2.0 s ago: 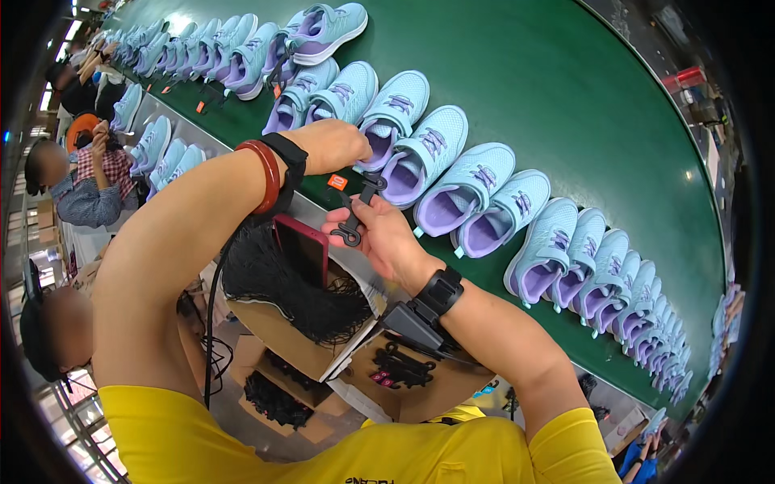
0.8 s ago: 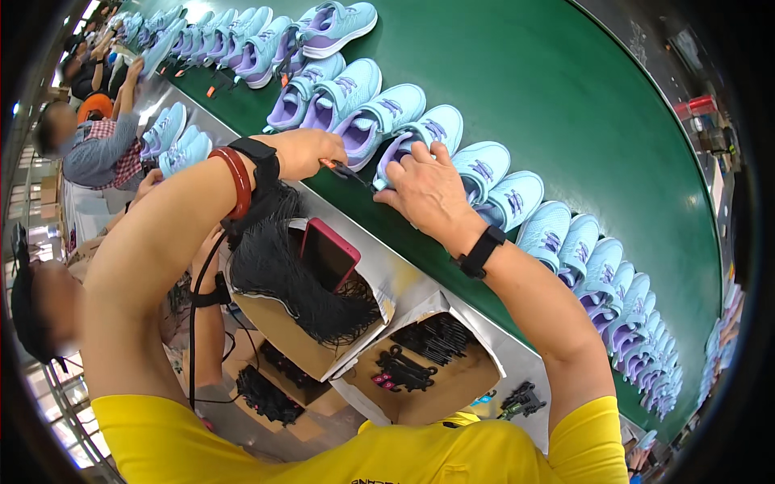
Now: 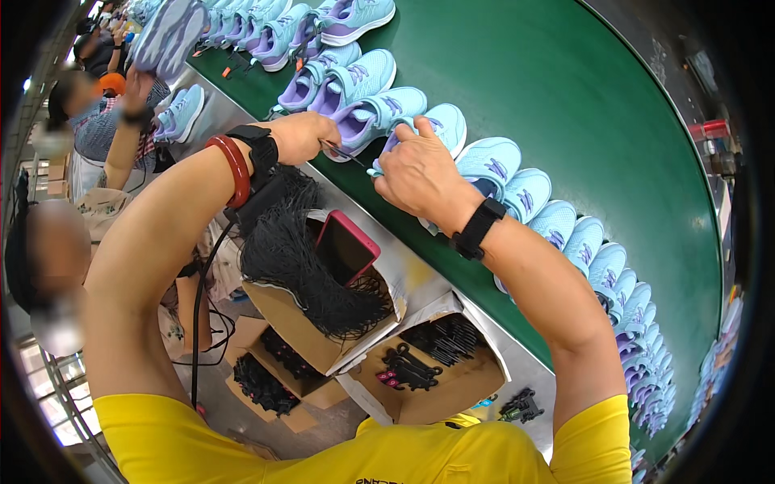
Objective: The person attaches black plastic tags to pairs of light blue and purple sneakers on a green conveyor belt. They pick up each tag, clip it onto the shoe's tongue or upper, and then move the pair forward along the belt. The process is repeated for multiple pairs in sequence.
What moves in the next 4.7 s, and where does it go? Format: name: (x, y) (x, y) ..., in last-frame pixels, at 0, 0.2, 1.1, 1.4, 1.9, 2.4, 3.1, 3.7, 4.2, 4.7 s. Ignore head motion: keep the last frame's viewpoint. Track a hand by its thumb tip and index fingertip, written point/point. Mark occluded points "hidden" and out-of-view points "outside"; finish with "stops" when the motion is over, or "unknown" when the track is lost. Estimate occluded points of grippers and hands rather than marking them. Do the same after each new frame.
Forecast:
light blue and purple sneaker: (379, 119) (379, 119) (388, 96) (375, 86) (369, 89) (370, 83) (355, 91) stops
light blue and purple sneaker: (429, 137) (430, 138) (422, 127) (417, 125) (417, 115) (406, 110) (393, 111) stops
light blue and purple sneaker: (482, 171) (482, 171) (482, 171) (482, 171) (482, 171) (482, 171) (482, 171) (541, 86) (664, 233) (659, 231)
light blue and purple sneaker: (523, 197) (523, 197) (523, 197) (523, 197) (523, 197) (523, 197) (523, 197) (591, 89) (675, 269) (669, 260)
light blue and purple sneaker: (551, 227) (551, 227) (551, 227) (551, 227) (551, 227) (551, 227) (551, 227) (671, 204) (682, 291) (675, 283)
light blue and purple sneaker: (582, 246) (582, 246) (582, 246) (582, 246) (582, 246) (582, 246) (582, 246) (681, 232) (689, 302) (682, 297)
black plastic hanger tag with orange label: (344, 154) (345, 154) (332, 144) (320, 148) (339, 154) (319, 143) hidden hidden hidden hidden
left hand: (313, 145)/(335, 148) (311, 144)/(332, 147) (322, 135)/(337, 135) (314, 145)/(327, 141) (324, 134)/(327, 130) (305, 146)/(325, 136) (389, 205)/(420, 185) (535, 111)/(526, 68) (649, 279)/(654, 257) (310, 135)/(311, 107)
right hand: (382, 178)/(401, 176) (380, 181)/(399, 179) (383, 171)/(392, 166) (375, 172)/(388, 160) (371, 161)/(389, 145) (373, 157)/(377, 141) (490, 271)/(503, 238) (649, 211)/(645, 191) (657, 307)/(669, 292) (645, 356)/(651, 349)

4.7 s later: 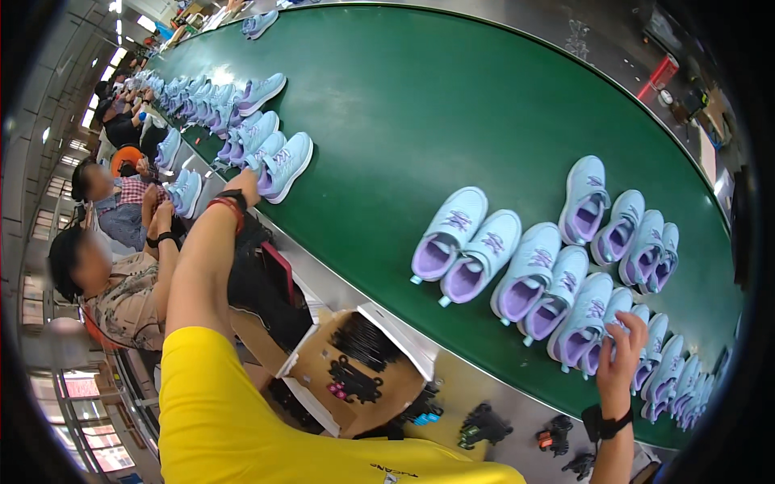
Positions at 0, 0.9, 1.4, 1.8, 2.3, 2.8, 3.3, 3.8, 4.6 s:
light blue and purple sneaker: (264, 157) (251, 163) (271, 174) stops
light blue and purple sneaker: (286, 167) (320, 156) (301, 156) stops
light blue and purple sneaker: (448, 234) (448, 234) (448, 234) (448, 234) (427, 237) (410, 225) (405, 224) (407, 226) (418, 218)
black plastic hanger tag with orange label: hidden hidden hidden hidden (567, 446) (395, 315) (395, 311) (407, 313) (407, 296)
left hand: (257, 197)/(258, 178) (270, 196)/(272, 194) (330, 213)/(346, 200) (394, 267)/(419, 253) (386, 274)/(409, 256) (387, 260)/(394, 252) (386, 261)/(392, 254) (387, 266)/(393, 256) (381, 251)/(411, 243)
right hand: (609, 338)/(610, 326) (291, 188)/(295, 189) (457, 238)/(459, 227) (573, 445)/(579, 439) (556, 450)/(567, 443) (407, 299)/(405, 308) (400, 295)/(398, 303) (402, 296)/(400, 304) (398, 272)/(390, 286)

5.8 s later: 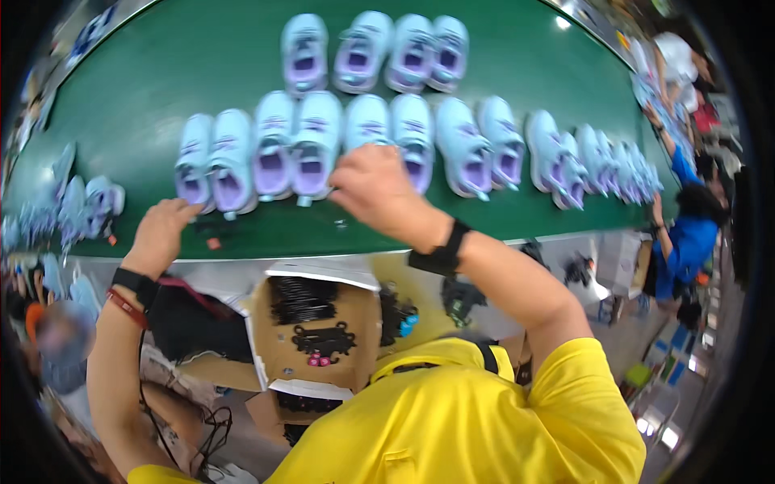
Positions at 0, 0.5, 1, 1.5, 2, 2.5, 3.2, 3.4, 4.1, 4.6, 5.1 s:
light blue and purple sneaker: (274, 145) (274, 145) (297, 144) (299, 153) (291, 157) (285, 163) (272, 145) (258, 151) stops
light blue and purple sneaker: (315, 145) (315, 145) (342, 141) (342, 142) (336, 140) (334, 140) (349, 138) (330, 138) stops
black plastic hanger tag with orange label: hidden (528, 262) (511, 231) (337, 234) (326, 217) (318, 212) hidden hidden hidden hidden hidden
black plastic hanger tag with orange label: hidden hidden hidden hidden hidden hidden hidden (545, 255) (399, 222) (382, 226) (369, 228)
left hand: (177, 227)/(198, 209) (280, 206)/(279, 191) (324, 207)/(335, 178) (305, 206)/(309, 194) (298, 224)/(312, 207) (290, 226)/(302, 215) (347, 198)/(367, 180) (356, 188)/(366, 177) (356, 193)/(361, 183) stops
right hand: (343, 198)/(340, 187) (534, 273)/(538, 260) (513, 243)/(515, 238) (342, 235)/(334, 225) (356, 192)/(348, 186) (347, 206)/(349, 194) (552, 238)/(557, 232) (553, 264)/(560, 250) (408, 227)/(403, 222) (387, 227)/(381, 226) (380, 233)/(369, 235)

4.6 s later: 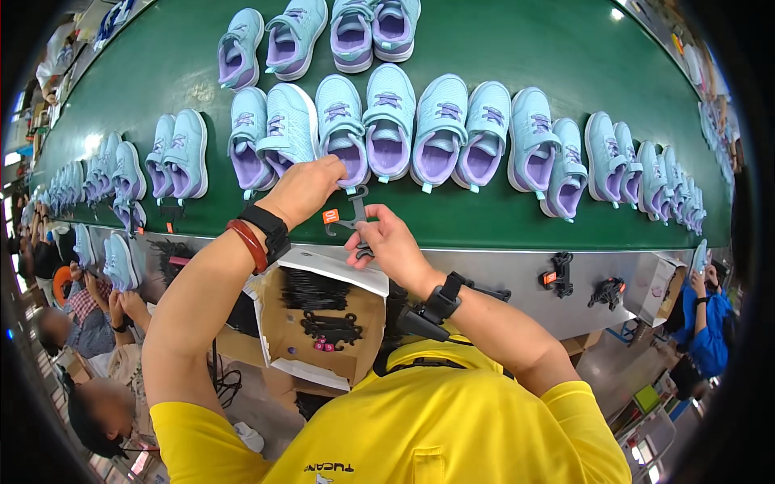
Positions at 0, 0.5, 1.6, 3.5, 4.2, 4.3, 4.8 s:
light blue and purple sneaker: (240, 48) (240, 48) (240, 48) (255, 27) (509, 37) stops
light blue and purple sneaker: (294, 36) (294, 36) (294, 36) (298, 22) (552, 49) stops
light blue and purple sneaker: (351, 33) (351, 33) (351, 33) (406, 7) (567, 52) (582, 60) (582, 60)
light blue and purple sneaker: (395, 25) (395, 25) (395, 25) outside (547, 27) (559, 32) (606, 61)
light blue and purple sneaker: (343, 129) (343, 130) (326, 143) (288, 144) stops
light blue and purple sneaker: (389, 121) (389, 121) (381, 126) (339, 134) stops
light blue and purple sneaker: (438, 129) (438, 129) (438, 129) (438, 129) (438, 129) (438, 129) (410, 132)
light blue and purple sneaker: (482, 134) (482, 134) (482, 134) (482, 134) (482, 134) (482, 134) (450, 126)
black plastic hanger tag with orange label: (357, 220) (341, 222) (344, 204) (302, 220) stops
left hand: (336, 184)/(339, 175) (332, 186)/(341, 174) (320, 212)/(330, 201) (274, 68)/(271, 47) (421, 191)/(434, 147) (405, 216)/(418, 167) (434, 177)/(430, 160)
right hand: (361, 223)/(358, 219) (349, 229)/(341, 229) (395, 190)/(393, 183) (420, 48)/(420, 32) (609, 262)/(612, 257) (590, 286)/(599, 274) (586, 283)/(593, 278)

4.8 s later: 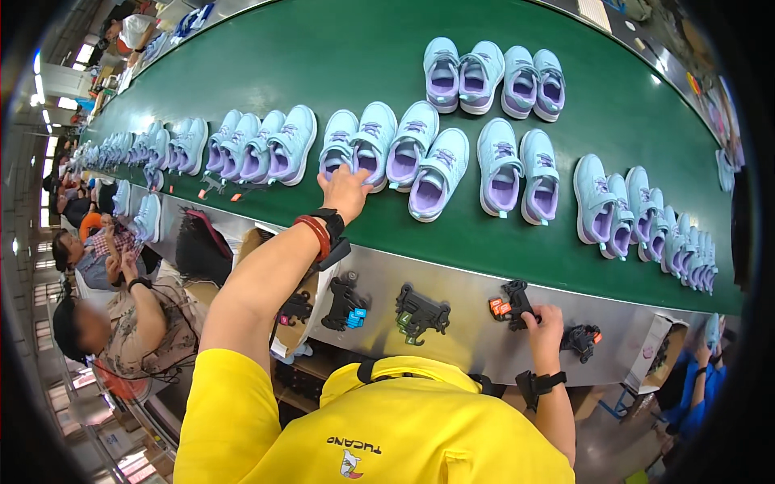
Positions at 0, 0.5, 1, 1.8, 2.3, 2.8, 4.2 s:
light blue and purple sneaker: (338, 145) (340, 153) (337, 150) (326, 150) (336, 136) (321, 150) (324, 153)
black plastic hanger tag with orange label: (517, 305) (369, 222) (353, 220) (354, 212) (336, 206) (338, 194) (320, 205)
left hand: (368, 189)/(367, 176) (333, 200)/(345, 187) (338, 199)/(342, 191) (334, 193)/(334, 187) (325, 191)/(347, 171) (310, 200)/(329, 190) (307, 205)/(307, 199)
right hand: (526, 317)/(535, 313) (376, 231)/(378, 216) (354, 224)/(359, 213) (359, 214)/(358, 204) (341, 199)/(335, 202) (365, 194)/(369, 182) (352, 190)/(357, 187)

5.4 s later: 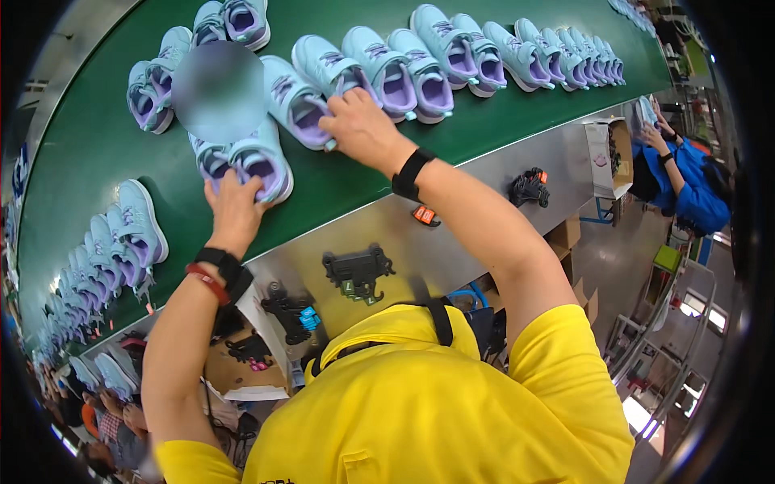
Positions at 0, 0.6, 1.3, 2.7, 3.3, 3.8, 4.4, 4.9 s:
light blue and purple sneaker: (148, 97) (148, 97) (148, 97) (148, 97) (148, 97) (115, 113) (106, 166) (106, 170)
light blue and purple sneaker: (213, 155) (215, 153) (200, 165) (200, 181) (183, 181) stops
light blue and purple sneaker: (260, 157) (256, 146) (256, 146) (237, 137) (223, 168) stops
black plastic hanger tag with orange label: hidden (439, 200) (257, 229) (241, 225) (221, 242) stops
black plastic hanger tag with orange label: hidden hidden hidden hidden (458, 190) (447, 182) (161, 175) (157, 193)
left hand: (263, 208)/(254, 189) (226, 202)/(226, 191) (229, 210)/(226, 205) (221, 245)/(232, 219) (127, 211)/(131, 186) (132, 150)/(133, 133) (151, 182)/(147, 174) (150, 182)/(147, 176)
right hand: (335, 140)/(331, 130) (449, 209)/(457, 195) (255, 229)/(262, 231) (260, 197)/(255, 192) (467, 199)/(477, 183) (451, 181)/(454, 176) (158, 172)/(160, 158) (156, 181)/(157, 177)

